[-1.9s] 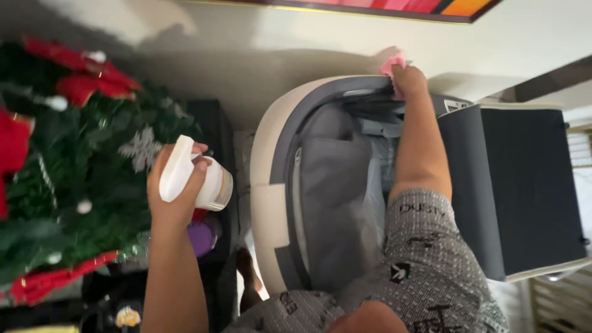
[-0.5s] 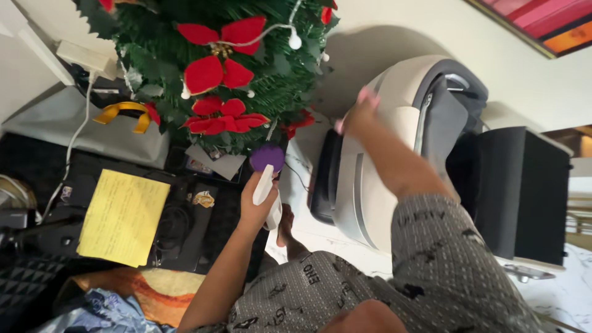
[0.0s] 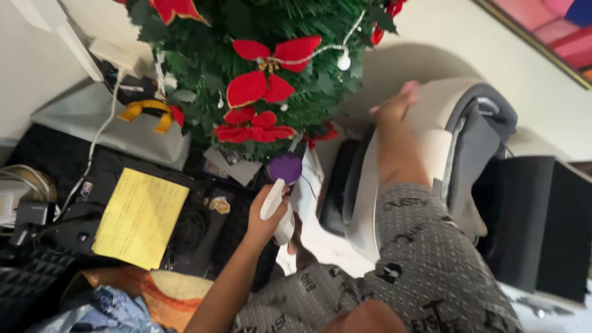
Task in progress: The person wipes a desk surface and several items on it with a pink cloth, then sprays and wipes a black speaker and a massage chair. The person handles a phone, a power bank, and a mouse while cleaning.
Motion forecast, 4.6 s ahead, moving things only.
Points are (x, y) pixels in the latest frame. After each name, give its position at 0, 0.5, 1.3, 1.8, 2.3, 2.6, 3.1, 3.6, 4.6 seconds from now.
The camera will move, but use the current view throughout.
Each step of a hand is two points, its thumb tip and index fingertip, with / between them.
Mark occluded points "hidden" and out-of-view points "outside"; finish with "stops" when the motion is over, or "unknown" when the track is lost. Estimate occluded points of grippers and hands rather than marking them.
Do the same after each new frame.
white spray bottle: (279, 213) (294, 206) (342, 296) (315, 328) (272, 318) (266, 310) (266, 274) (277, 252) (277, 283)
pink cloth: (403, 93) (371, 154) (380, 222) (360, 187) (380, 185) (349, 202) (339, 195) (344, 163) (350, 169)
left hand: (284, 203)/(283, 189) (304, 197)/(305, 185) (354, 290)/(351, 275) (322, 316)/(322, 302) (278, 309)/(279, 296) (271, 302)/(273, 288) (264, 264)/(263, 251) (277, 245)/(278, 232) (279, 277)/(282, 261)
right hand: (336, 123)/(342, 117) (355, 160)/(358, 155) (369, 241)/(367, 229) (346, 217)/(353, 206) (365, 203)/(370, 186) (331, 218)/(340, 201) (320, 203)/(326, 189) (313, 181)/(318, 168) (353, 185)/(346, 173)

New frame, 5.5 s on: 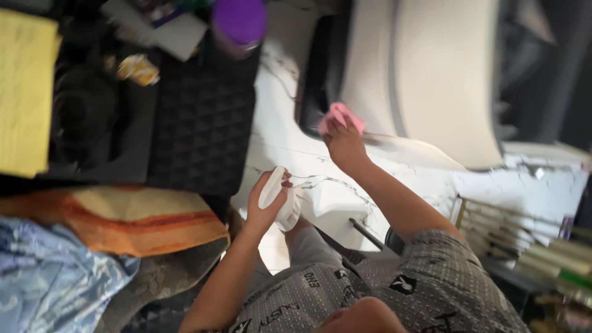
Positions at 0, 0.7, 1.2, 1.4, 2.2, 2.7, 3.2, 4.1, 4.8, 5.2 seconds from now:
white spray bottle: (281, 199) (344, 210) (347, 192) (351, 191) (334, 182) (374, 211) (484, 171) (497, 178) (515, 182) (512, 180)
pink cloth: (340, 118) (424, 154) (427, 159) (435, 165) (392, 151) (398, 187) (394, 150) (445, 169) (465, 163) (493, 165)
left hand: (283, 192)/(285, 177) (353, 197)/(357, 185) (355, 182)/(358, 172) (360, 184)/(365, 175) (343, 173)/(348, 162) (376, 215)/(384, 201) (496, 169)/(504, 150) (500, 179)/(501, 167) (519, 182)/(515, 168) (517, 180)/(507, 168)
right hand: (337, 133)/(323, 117) (427, 151)/(437, 157) (426, 155)/(435, 161) (445, 165)/(443, 163) (406, 154)/(412, 158) (404, 199)/(402, 188) (403, 159)/(395, 148) (445, 169)/(439, 159) (469, 162)/(473, 153) (501, 153)/(504, 149)

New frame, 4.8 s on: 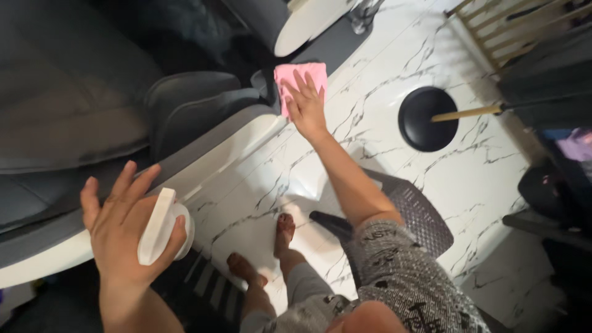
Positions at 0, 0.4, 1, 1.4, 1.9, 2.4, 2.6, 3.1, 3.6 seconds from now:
white spray bottle: (167, 229) (174, 219) (174, 222) (169, 234) (91, 302) outside outside outside (194, 236)
pink cloth: (301, 85) (343, 35) (314, 60) (279, 96) (217, 113) (173, 151) (165, 154) outside (297, 103)
left hand: (182, 213)/(169, 197) (186, 205)/(173, 197) (188, 207)/(174, 195) (182, 226)/(176, 207) (115, 292)/(113, 265) outside outside outside (204, 243)/(225, 214)
right hand: (300, 81)/(296, 66) (331, 17)/(331, 6) (299, 69)/(303, 57) (280, 101)/(279, 94) (225, 128)/(203, 111) (167, 151)/(158, 134) (153, 181)/(148, 159) outside (291, 122)/(302, 105)

